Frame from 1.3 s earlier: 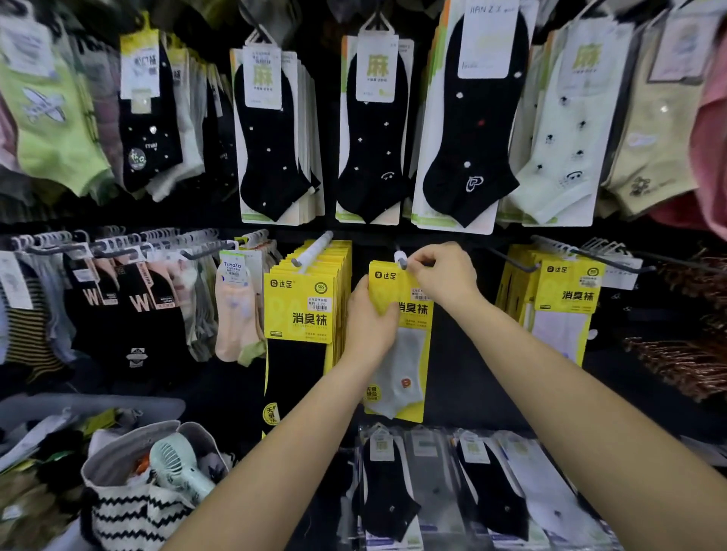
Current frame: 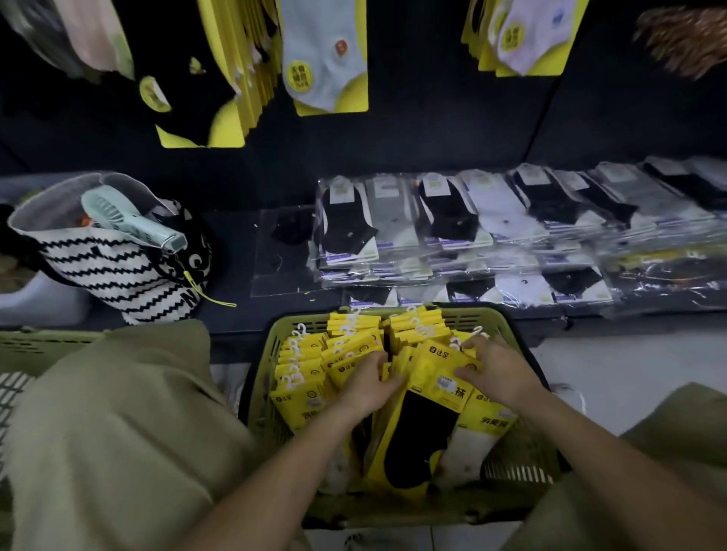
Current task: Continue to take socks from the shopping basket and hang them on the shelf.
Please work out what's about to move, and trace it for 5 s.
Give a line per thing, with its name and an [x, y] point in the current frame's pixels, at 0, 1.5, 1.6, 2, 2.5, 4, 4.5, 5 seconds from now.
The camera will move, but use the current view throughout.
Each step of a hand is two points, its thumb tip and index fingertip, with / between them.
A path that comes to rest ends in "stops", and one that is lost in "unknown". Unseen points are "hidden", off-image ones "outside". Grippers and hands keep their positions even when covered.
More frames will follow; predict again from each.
black socks on yellow card: [423, 420] [390, 373] [378, 350] [353, 222] [329, 33] outside hidden hidden
grey socks on yellow card: hidden hidden hidden hidden hidden [218, 25] [326, 14] outside
left hand: [398, 374]/[383, 355] [387, 332]/[372, 316] [378, 304]/[363, 289] [338, 160]/[326, 144] outside outside outside outside
right hand: [452, 370]/[460, 345] [396, 322]/[413, 302] [389, 292]/[402, 285] [371, 143]/[377, 142] outside outside outside outside

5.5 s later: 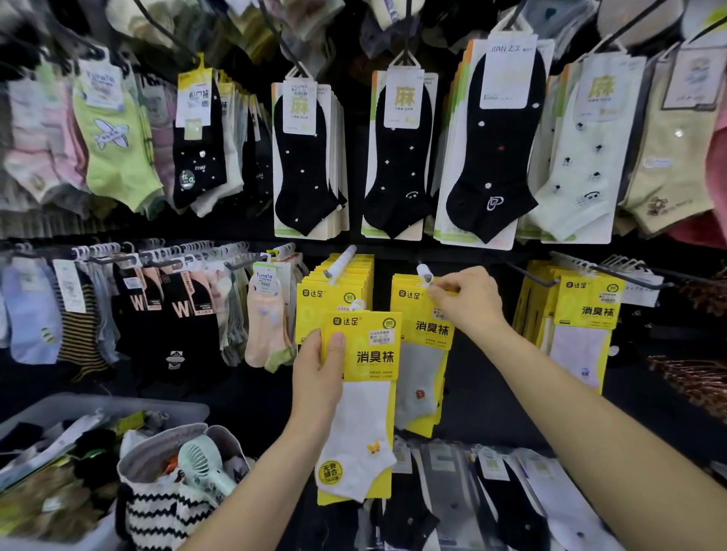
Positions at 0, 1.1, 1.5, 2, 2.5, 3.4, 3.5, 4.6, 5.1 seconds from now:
grey socks on yellow card: [421, 358] [422, 302] hidden hidden hidden hidden hidden hidden hidden
white socks on yellow card: [360, 406] [420, 408] [439, 356] [436, 352] hidden hidden hidden hidden hidden
beige socks on yellow card: hidden hidden [363, 396] [386, 399] [426, 400] [424, 367] [424, 365] [427, 424] [427, 424]
left hand: [337, 331]/[347, 336] [403, 328]/[412, 339] [330, 324]/[343, 338] [365, 321]/[376, 334] [411, 319]/[418, 329] [417, 307]/[415, 292] [417, 306]/[415, 290] outside outside
right hand: [432, 284]/[430, 282] [449, 289]/[448, 303] [438, 260]/[436, 275] [438, 257]/[440, 270] [438, 293]/[437, 301] [434, 312]/[435, 299] [433, 314]/[434, 296] outside outside

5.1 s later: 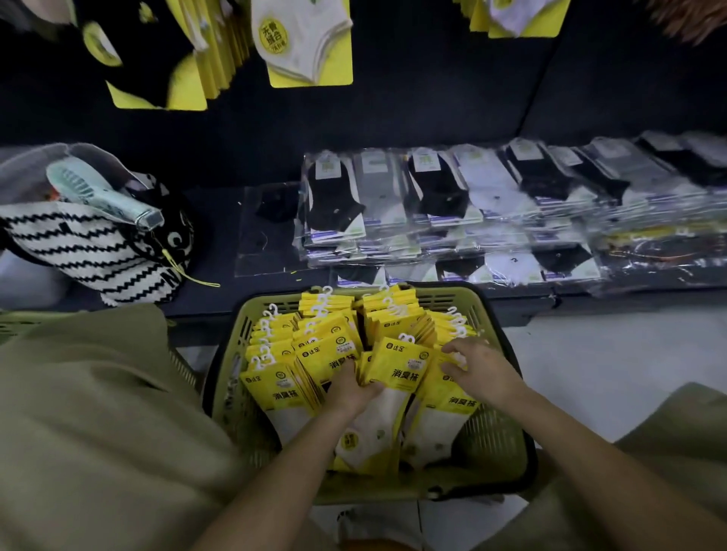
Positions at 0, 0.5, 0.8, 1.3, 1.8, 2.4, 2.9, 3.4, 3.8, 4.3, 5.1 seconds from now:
beige socks on yellow card: [383, 407] [369, 389] [364, 415] [355, 351] [338, 219] [305, 57] outside outside outside outside hidden
left hand: [383, 381]/[366, 368] [360, 365]/[349, 342] [367, 400]/[344, 365] [355, 322]/[335, 294] [332, 138]/[301, 114] outside outside outside outside outside outside
right hand: [439, 361]/[440, 343] [371, 363]/[377, 336] [362, 399]/[367, 365] [362, 307]/[389, 302] [355, 140]/[358, 133] outside outside outside outside outside outside

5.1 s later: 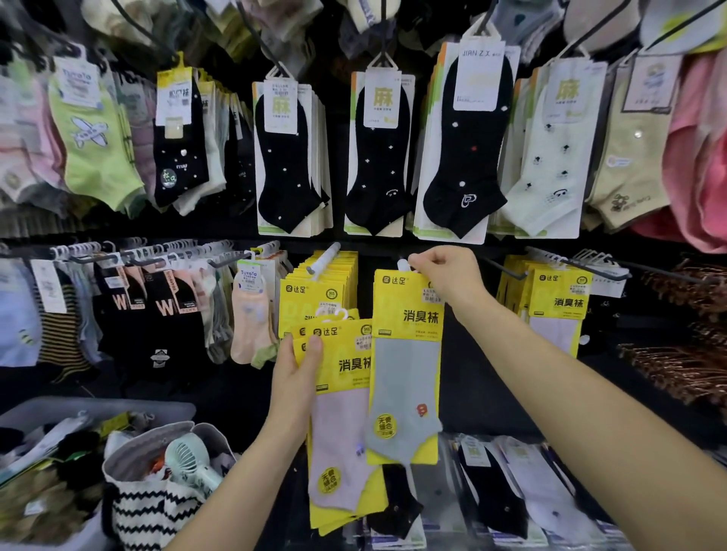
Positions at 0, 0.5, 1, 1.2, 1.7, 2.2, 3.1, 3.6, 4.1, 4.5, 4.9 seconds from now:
grey socks on yellow card: [406, 366] [407, 355] [408, 293] [408, 293] hidden hidden hidden hidden hidden hidden hidden
lilac socks on yellow card: [342, 420] [340, 422] [402, 418] [411, 414] [410, 370] [408, 362] [405, 289] hidden hidden hidden hidden
black socks on yellow card: hidden hidden hidden hidden [346, 428] [348, 422] [408, 408] [411, 384] [400, 363] [414, 354] hidden
black socks on yellow card: hidden hidden hidden hidden hidden hidden hidden [360, 409] [329, 409] [344, 413] [387, 401]
left hand: [315, 335]/[319, 325] [316, 335]/[319, 324] [375, 328]/[378, 320] [373, 326]/[379, 320] [306, 338]/[316, 330] [317, 333]/[325, 325] [379, 320]/[384, 316] [339, 318]/[351, 314] [300, 322]/[311, 311] [343, 314]/[341, 313] [377, 307]/[381, 310]
right hand: [409, 255]/[410, 266] [414, 256]/[414, 269] [410, 318]/[422, 318] [414, 313]/[422, 313] [419, 276]/[421, 281] [413, 276]/[417, 278] [409, 322]/[425, 316] [424, 298]/[425, 298] [413, 280]/[411, 279] [405, 303]/[408, 301] [418, 295]/[415, 304]

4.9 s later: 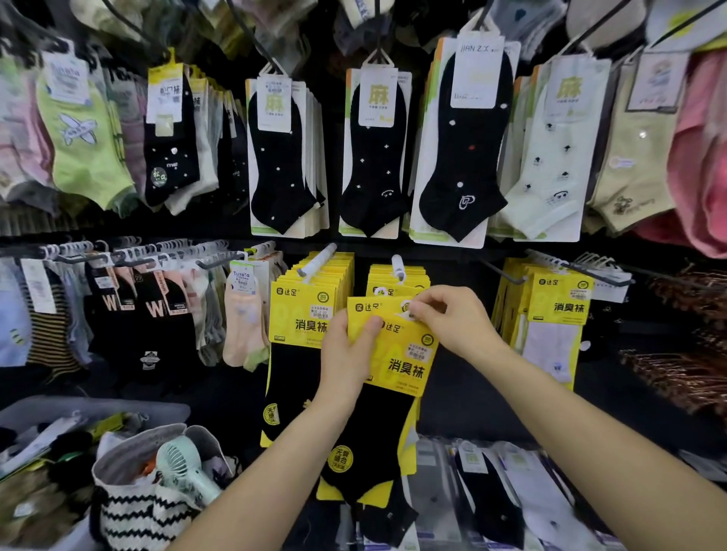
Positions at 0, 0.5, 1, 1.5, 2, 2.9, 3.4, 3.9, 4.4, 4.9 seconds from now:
black socks on yellow card: [377, 409] [395, 363] [417, 378] hidden hidden hidden hidden hidden hidden hidden
grey socks on yellow card: hidden [314, 386] [369, 404] [397, 363] [402, 365] [397, 391] stops
left hand: [369, 312]/[373, 315] [293, 309]/[303, 318] [367, 321]/[365, 321] [380, 308]/[372, 301] [391, 319]/[382, 299] outside outside outside outside outside
right hand: [411, 299]/[408, 308] [402, 269]/[405, 283] [396, 299]/[399, 310] [410, 263]/[413, 276] [413, 316]/[423, 312] outside outside outside outside outside

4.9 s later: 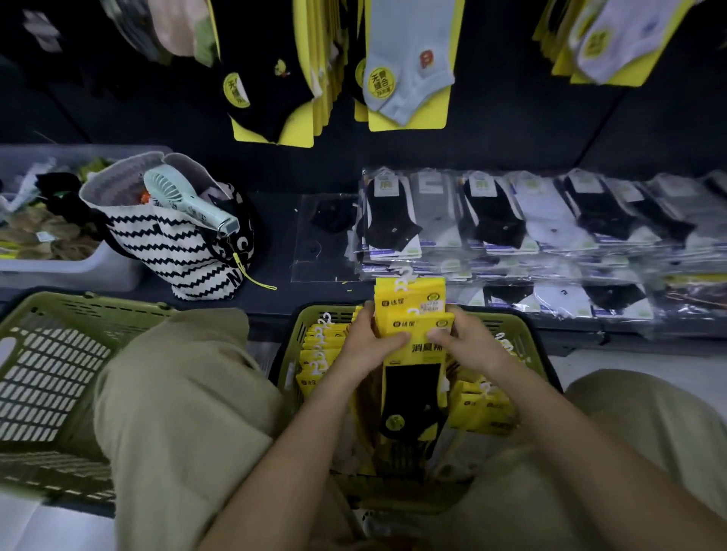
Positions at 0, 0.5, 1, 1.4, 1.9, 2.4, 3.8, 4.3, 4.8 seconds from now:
black socks on yellow card: [412, 381] [435, 285] [449, 144] [442, 75] outside outside hidden hidden hidden
white socks on yellow card: hidden [407, 182] [399, 48] outside outside outside [413, 37] outside outside
lilac socks on yellow card: hidden hidden hidden hidden hidden hidden hidden [264, 13] outside
left hand: [409, 332]/[390, 306] [422, 208]/[410, 192] [423, 37]/[409, 22] outside outside outside outside outside outside
right hand: [426, 330]/[430, 311] [446, 206]/[464, 206] outside outside outside outside outside outside outside

